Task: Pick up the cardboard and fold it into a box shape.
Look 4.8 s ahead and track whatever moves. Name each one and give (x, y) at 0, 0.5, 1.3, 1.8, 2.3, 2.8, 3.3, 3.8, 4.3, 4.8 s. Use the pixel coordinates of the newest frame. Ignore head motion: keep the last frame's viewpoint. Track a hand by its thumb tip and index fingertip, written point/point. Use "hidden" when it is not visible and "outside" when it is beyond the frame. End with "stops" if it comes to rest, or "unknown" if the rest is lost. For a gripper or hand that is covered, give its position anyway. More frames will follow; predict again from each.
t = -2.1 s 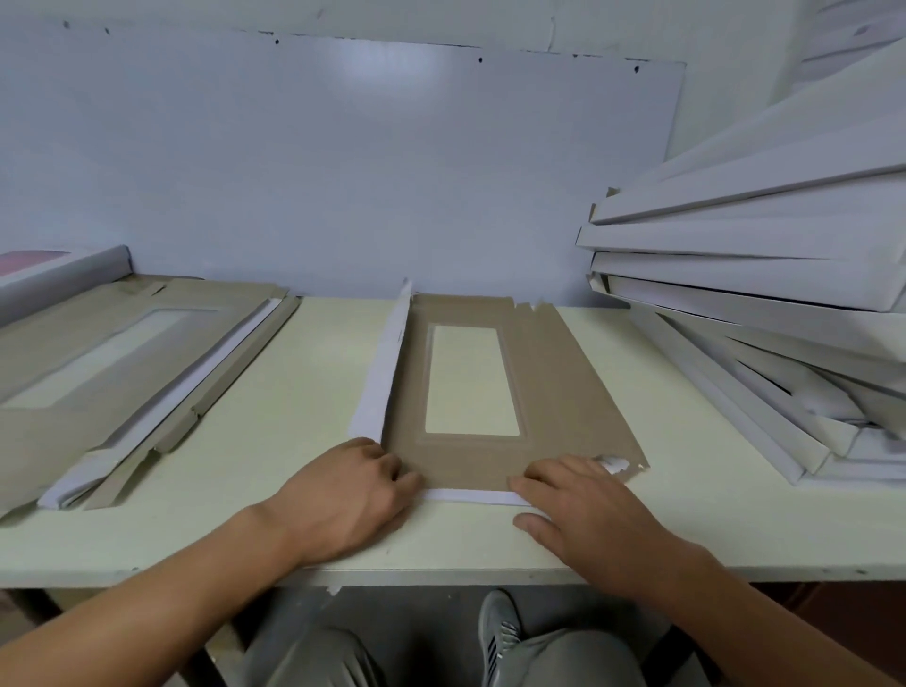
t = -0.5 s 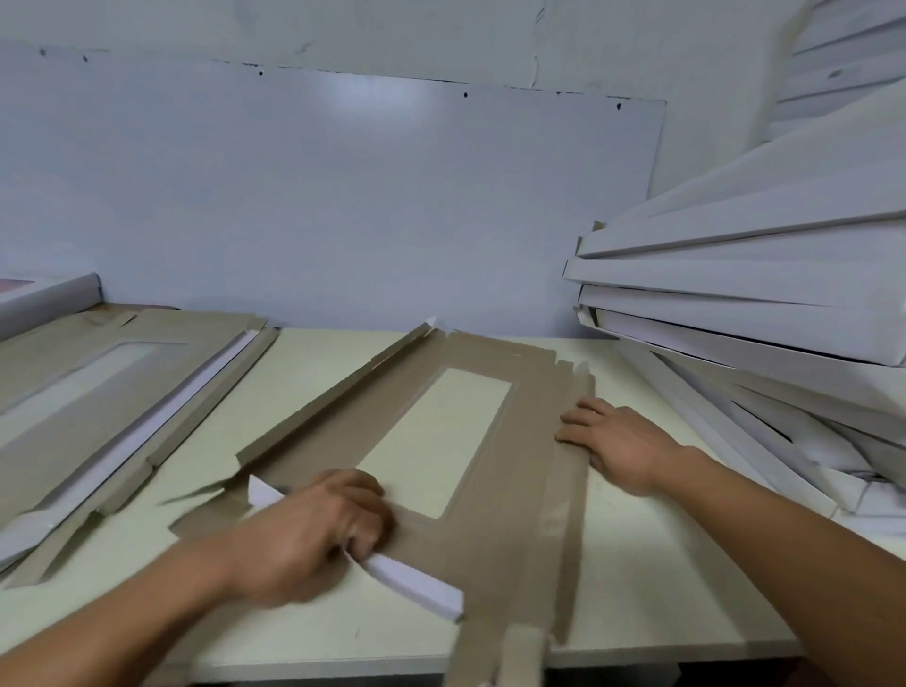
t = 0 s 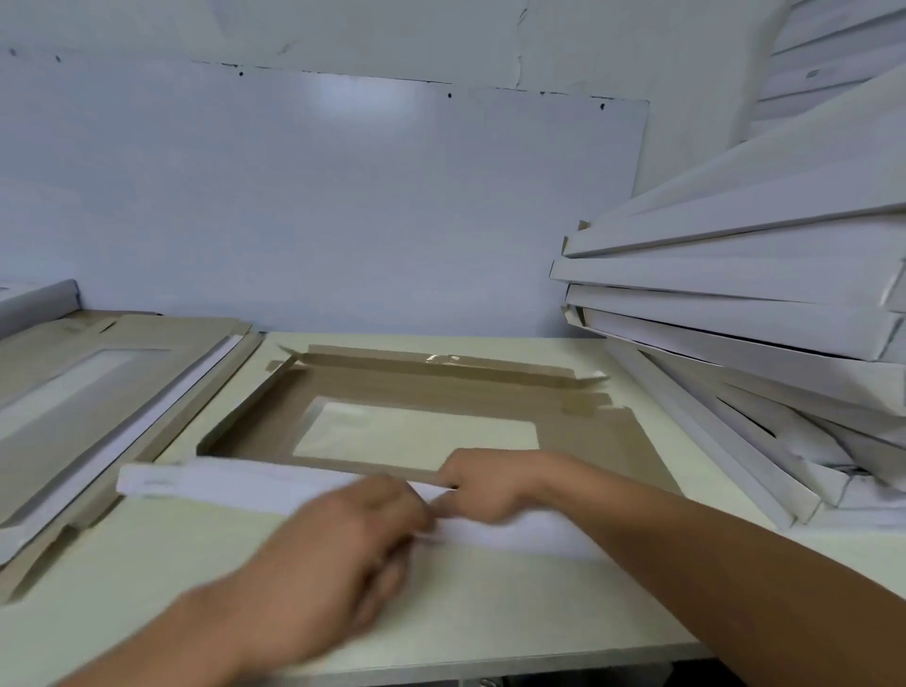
brown and white cardboard box blank with window: (425, 439) (454, 458) (443, 440) (438, 441) (439, 439) (439, 435) (437, 440) (438, 438) (437, 439) (436, 446)
left hand: (389, 544)/(430, 528) (491, 664)/(499, 665) (249, 570)/(337, 485) (444, 631)/(450, 539) (360, 573)/(355, 578) (434, 550)/(433, 512) (431, 671)/(388, 515) (256, 480)/(241, 431) (297, 518)/(334, 504) (283, 584)/(327, 567)
right hand: (434, 508)/(458, 518) (383, 482)/(381, 499) (478, 595)/(465, 580) (468, 557)/(443, 551) (499, 579)/(504, 558) (444, 530)/(435, 523) (483, 540)/(499, 475) (495, 463)/(486, 510) (390, 588)/(400, 574) (374, 657)/(362, 606)

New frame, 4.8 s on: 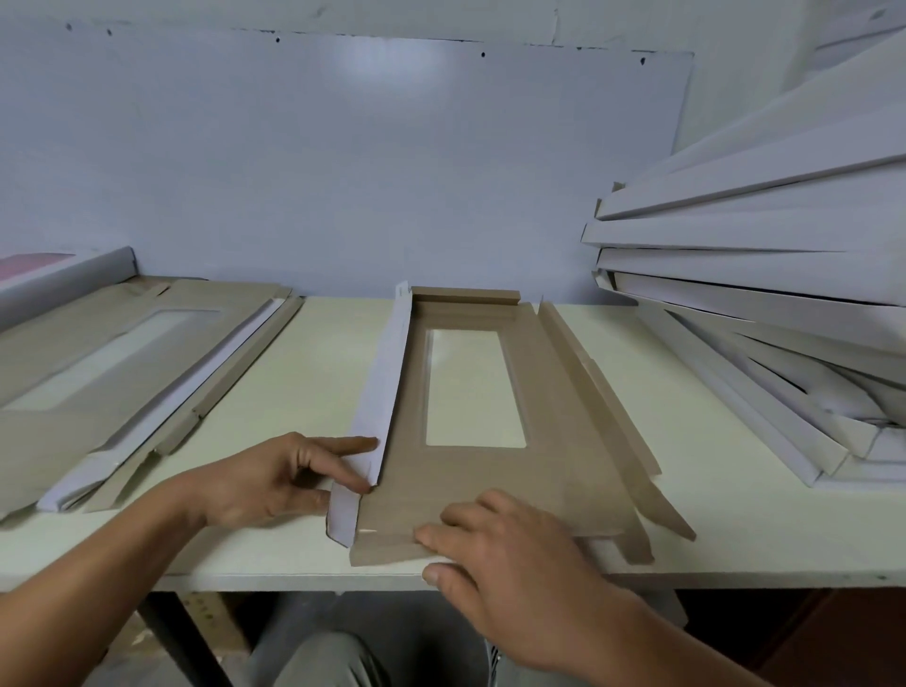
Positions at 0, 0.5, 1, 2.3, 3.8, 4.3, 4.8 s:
left hand: (337, 506)/(375, 492) (365, 448)/(350, 485) (402, 469)/(390, 478) (412, 478)/(422, 470) (392, 454)/(386, 424) (456, 510)/(433, 511) (422, 535)/(451, 527)
right hand: (421, 561)/(407, 524) (484, 551)/(475, 549) (670, 418)/(648, 408) (607, 517)/(604, 514) (591, 461)/(647, 492) (560, 495)/(575, 499) (509, 532)/(510, 523)

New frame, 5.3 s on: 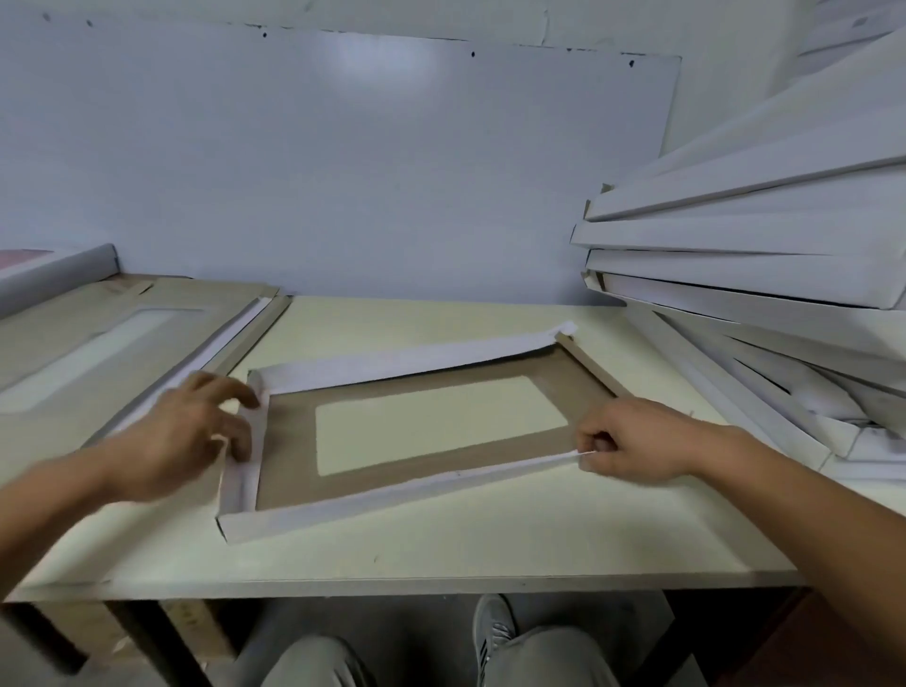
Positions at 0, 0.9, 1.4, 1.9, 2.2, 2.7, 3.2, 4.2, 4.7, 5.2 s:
brown and white cardboard box blank with window: (432, 425) (494, 384) stops
left hand: (201, 454)/(243, 466) (392, 495)/(421, 501) (419, 490)/(430, 490) (467, 460)/(443, 475) (456, 479)/(447, 466) (479, 496)/(463, 483) (464, 481)/(454, 481) (463, 449)/(452, 463) (456, 433)/(444, 458) (470, 448)/(462, 461)
right hand: (588, 457)/(606, 459) (424, 431)/(453, 468) (473, 550)/(451, 507) (528, 484)/(524, 500) (632, 428)/(627, 428) (649, 456)/(628, 458) (624, 466)/(628, 473) (616, 444)/(646, 476) (612, 462)/(629, 483) (596, 452)/(608, 483)

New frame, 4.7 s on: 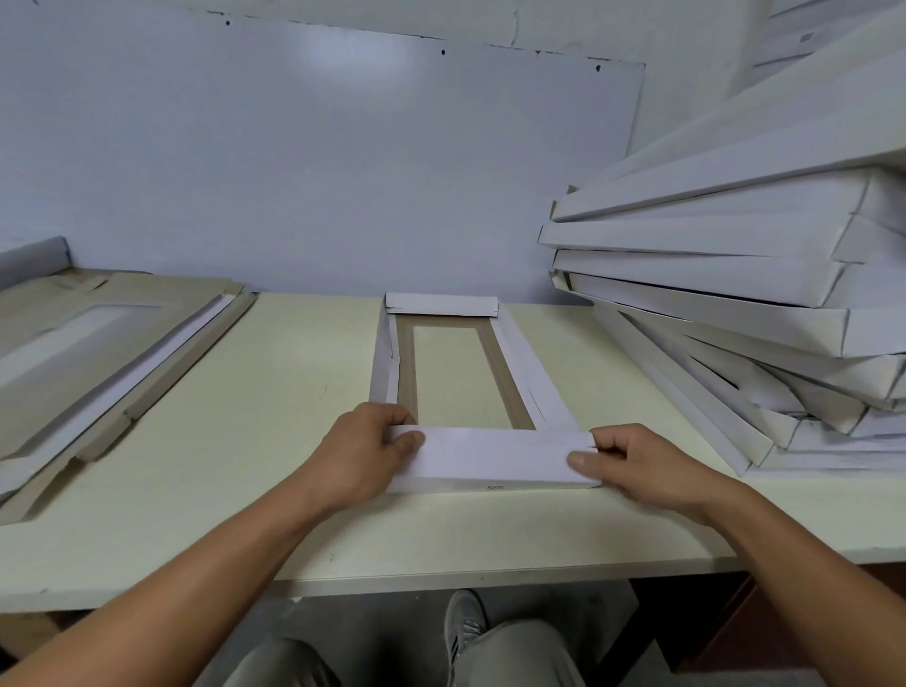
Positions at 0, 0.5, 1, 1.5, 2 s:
left hand: (417, 430)/(403, 455) (430, 445)/(422, 457) (418, 437)/(423, 440) (430, 476)/(399, 489) (421, 465)/(394, 491)
right hand: (570, 456)/(586, 476) (555, 447)/(566, 477) (545, 469)/(540, 456) (542, 475)/(542, 482) (532, 458)/(561, 408)

